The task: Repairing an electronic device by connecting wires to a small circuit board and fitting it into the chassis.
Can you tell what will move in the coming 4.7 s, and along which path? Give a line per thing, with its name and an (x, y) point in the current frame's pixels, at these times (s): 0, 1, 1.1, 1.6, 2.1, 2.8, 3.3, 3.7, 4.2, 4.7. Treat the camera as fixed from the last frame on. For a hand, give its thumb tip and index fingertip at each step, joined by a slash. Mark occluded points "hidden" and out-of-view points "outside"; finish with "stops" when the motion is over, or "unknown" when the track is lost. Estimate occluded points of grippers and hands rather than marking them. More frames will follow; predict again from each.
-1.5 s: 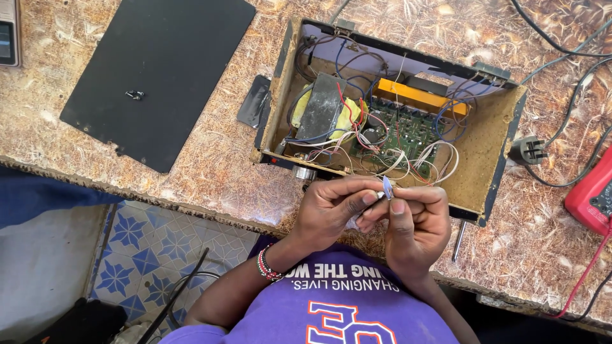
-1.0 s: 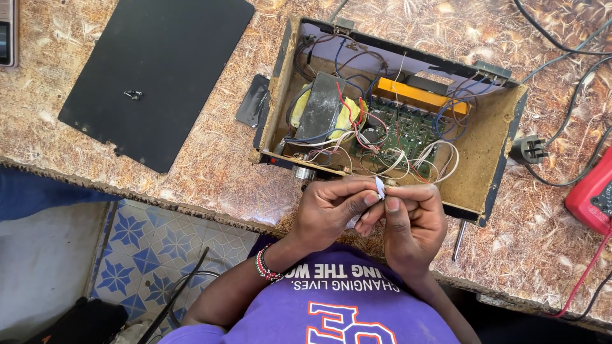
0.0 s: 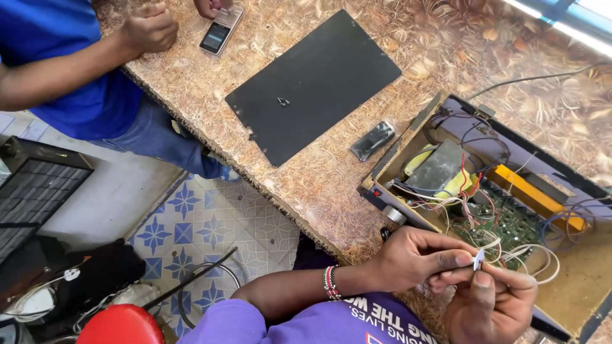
white plug on white wires: (473, 260) (477, 257) (479, 257) (479, 259) (480, 258) (484, 256) (485, 259) stops

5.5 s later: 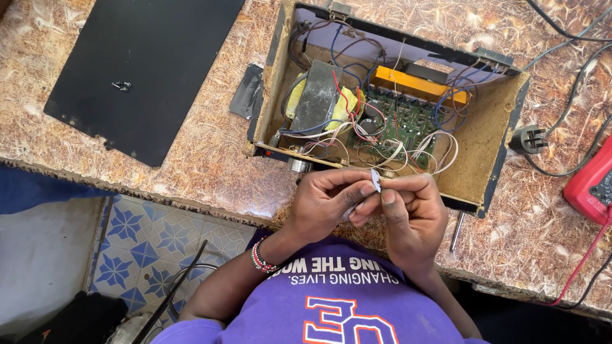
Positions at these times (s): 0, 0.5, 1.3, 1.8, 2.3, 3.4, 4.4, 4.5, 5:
small metal blade: (376, 181) (380, 181) (525, 191) hidden hidden hidden hidden hidden hidden
white plug on white wires: (375, 187) (375, 188) (339, 175) stops
small green circuit board with black faceplate: hidden hidden (322, 207) (322, 207) (323, 209) (319, 200) (345, 199) (345, 199) (340, 197)
yellow, red and black wire harness: hidden hidden hidden (331, 186) (331, 186) (328, 205) (383, 216) (384, 214) (379, 220)
left hand: (367, 186)/(378, 174) (368, 188)/(379, 176) (356, 201)/(368, 196) (295, 194)/(302, 201) (312, 188)/(314, 191) (324, 214)/(309, 208) (350, 213)/(346, 185) (349, 214)/(345, 186) (344, 211)/(339, 183)
right hand: (382, 192)/(377, 183) (391, 195)/(387, 187) (524, 201)/(513, 191) (461, 214)/(461, 224) (352, 198)/(358, 181) (336, 210)/(334, 205) (360, 208)/(366, 204) (358, 207)/(366, 206) (357, 208)/(361, 203)

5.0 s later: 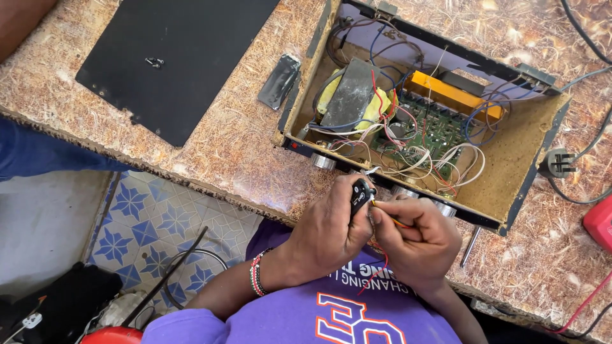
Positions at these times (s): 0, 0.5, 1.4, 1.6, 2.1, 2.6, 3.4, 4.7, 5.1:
small green circuit board with black faceplate: (361, 196) (360, 197) (359, 200) (356, 206) (358, 227) (359, 213) (354, 204) (288, 169) (297, 187)
yellow, red and black wire harness: (400, 224) (399, 225) (397, 223) (386, 230) (403, 241) (378, 228) hidden (332, 224) (341, 214)
left hand: (367, 210)/(365, 181) (367, 211)/(366, 185) (364, 217)/(369, 188) (358, 228)/(375, 196) (355, 245)/(384, 217) (372, 234)/(378, 192) (363, 222)/(361, 202) (297, 178)/(304, 178) (296, 193)/(310, 179)
right hand: (379, 208)/(384, 205) (378, 212)/(386, 208) (380, 215)/(386, 210) (371, 214)/(380, 209) (375, 231)/(392, 228) (373, 223)/(383, 233) (367, 217)/(383, 244) (331, 221)/(325, 209) (340, 208)/(335, 193)

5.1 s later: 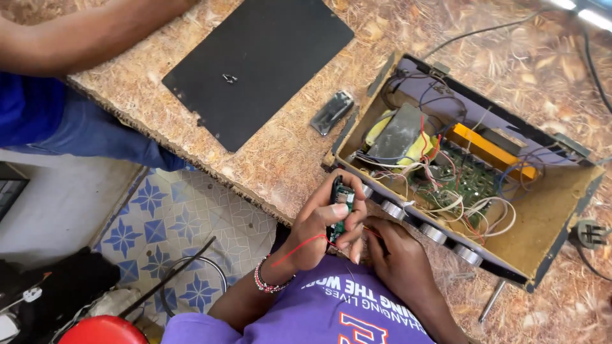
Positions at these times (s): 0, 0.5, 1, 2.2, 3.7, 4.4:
white plug on white wires: (405, 204) (405, 204) (407, 205) (417, 220) stops
small green circuit board with black faceplate: (340, 205) (331, 202) (379, 210) (402, 225) (432, 201) (439, 193)
yellow, red and black wire harness: (377, 239) (398, 243) stops
left hand: (349, 207)/(359, 199) (342, 198)/(346, 196) (379, 214)/(397, 202) (405, 227)/(419, 204) (410, 226)/(414, 211) (408, 223)/(415, 211)
right hand: (369, 236)/(367, 221) (425, 244)/(426, 234) (415, 208)/(417, 203) (423, 223)/(430, 218) (421, 227)/(424, 227) (419, 227)/(423, 222)

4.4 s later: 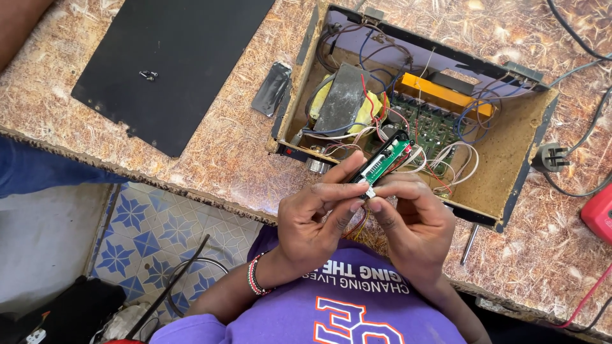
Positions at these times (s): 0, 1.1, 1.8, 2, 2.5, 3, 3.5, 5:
white plug on white wires: (369, 192) (370, 191) (370, 194) (372, 195) (370, 195) (364, 196) (397, 185) (385, 191)
small green circuit board with black faceplate: (383, 162) (390, 161) (390, 162) (390, 162) (391, 163) (385, 168) (303, 206) (284, 170)
left hand: (358, 202)/(363, 187) (359, 201)/(363, 186) (360, 205)/(365, 190) (363, 206)/(368, 194) (362, 209)/(366, 193) (358, 207)/(357, 193) (275, 204)/(284, 201) (385, 215)/(388, 191)
right hand: (373, 202)/(377, 194) (376, 196)/(380, 190) (376, 199)/(383, 194) (379, 199)/(383, 194) (375, 204)/(380, 194) (365, 203)/(373, 197) (398, 197)/(407, 181) (387, 207)/(389, 195)

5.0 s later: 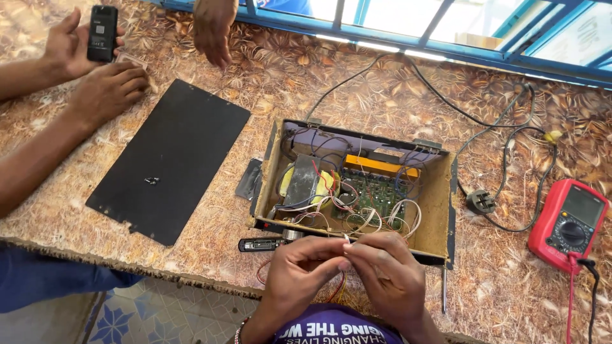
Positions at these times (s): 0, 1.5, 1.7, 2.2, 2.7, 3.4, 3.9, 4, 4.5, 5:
small metal blade: hidden hidden hidden (387, 292) (371, 244) (369, 236) (367, 239) (366, 239) (364, 238) (362, 242)
white plug on white wires: (346, 245) (365, 252) (364, 255) (358, 240) (359, 245) (363, 241) (361, 242) stops
left hand: (349, 264)/(348, 244) (367, 259)/(368, 246) (369, 262)/(370, 247) (356, 248)/(358, 220) (354, 246)/(357, 241) (359, 248)/(361, 237) (357, 248)/(360, 240) stops
right hand: (349, 257)/(347, 246) (404, 338)/(396, 321) (410, 342)/(398, 329) (400, 281)/(388, 284) (380, 251)/(381, 245) (379, 244)/(381, 237) (377, 248)/(380, 241) (376, 247)/(380, 241) (375, 246)/(378, 241) (375, 246)/(372, 241)

